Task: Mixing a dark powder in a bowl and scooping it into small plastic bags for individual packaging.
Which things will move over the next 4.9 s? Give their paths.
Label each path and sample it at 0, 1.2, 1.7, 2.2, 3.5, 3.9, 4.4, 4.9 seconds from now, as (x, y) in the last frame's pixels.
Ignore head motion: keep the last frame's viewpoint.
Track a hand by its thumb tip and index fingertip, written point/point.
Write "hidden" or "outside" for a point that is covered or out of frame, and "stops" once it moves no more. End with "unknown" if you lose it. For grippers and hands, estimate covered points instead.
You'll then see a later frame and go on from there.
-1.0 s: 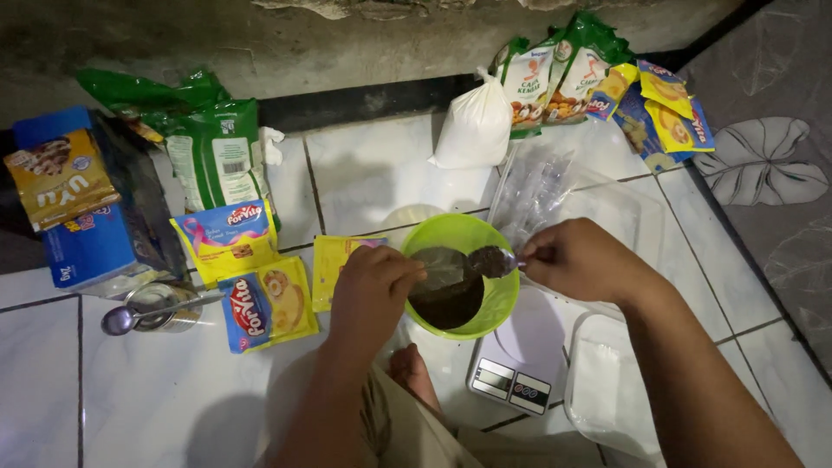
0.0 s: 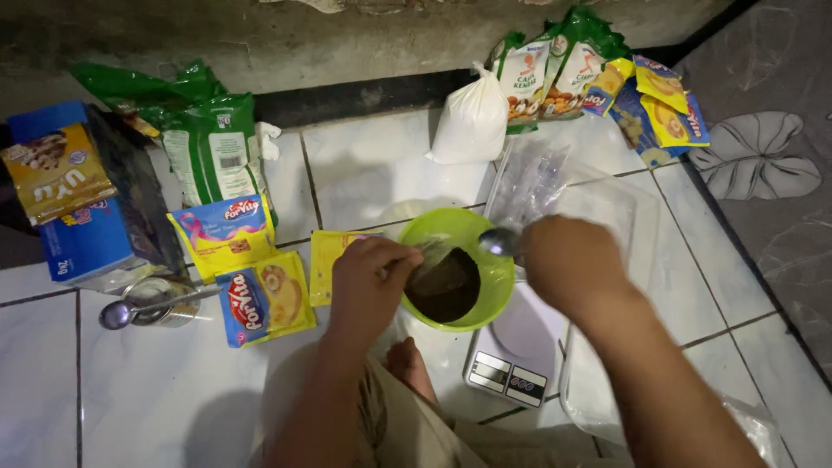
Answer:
metal spoon: (517, 244) (450, 278) stops
small clear plastic bag of dark powder: (429, 259) (582, 380) (574, 361) (568, 368) (539, 331) stops
left hand: (420, 255)/(418, 252) (574, 362)/(570, 339) (557, 356)/(553, 356) (552, 352)/(553, 351) (517, 322)/(514, 318) stops
right hand: (542, 247)/(547, 264) (594, 367)/(581, 350) (600, 352)/(574, 348) (596, 357)/(584, 351) (570, 331)/(564, 324) (580, 326)/(584, 320) stops

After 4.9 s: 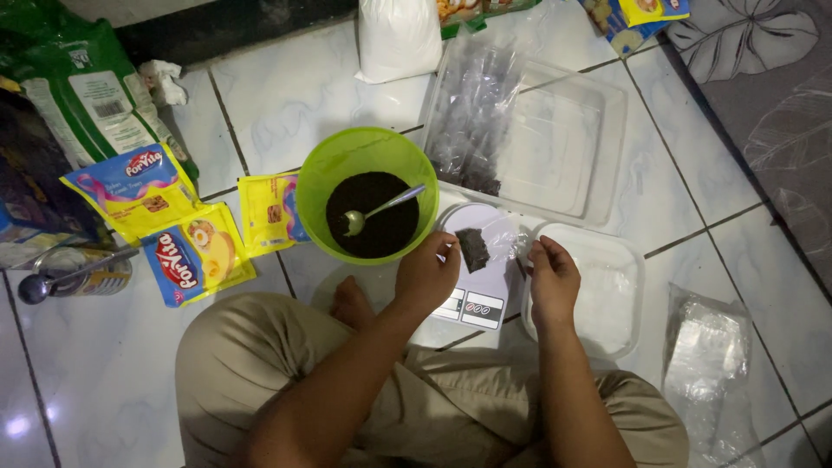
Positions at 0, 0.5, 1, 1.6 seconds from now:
right hand: (535, 246)/(541, 239) (530, 246)/(535, 240) (528, 246)/(534, 240) (515, 251)/(530, 243)

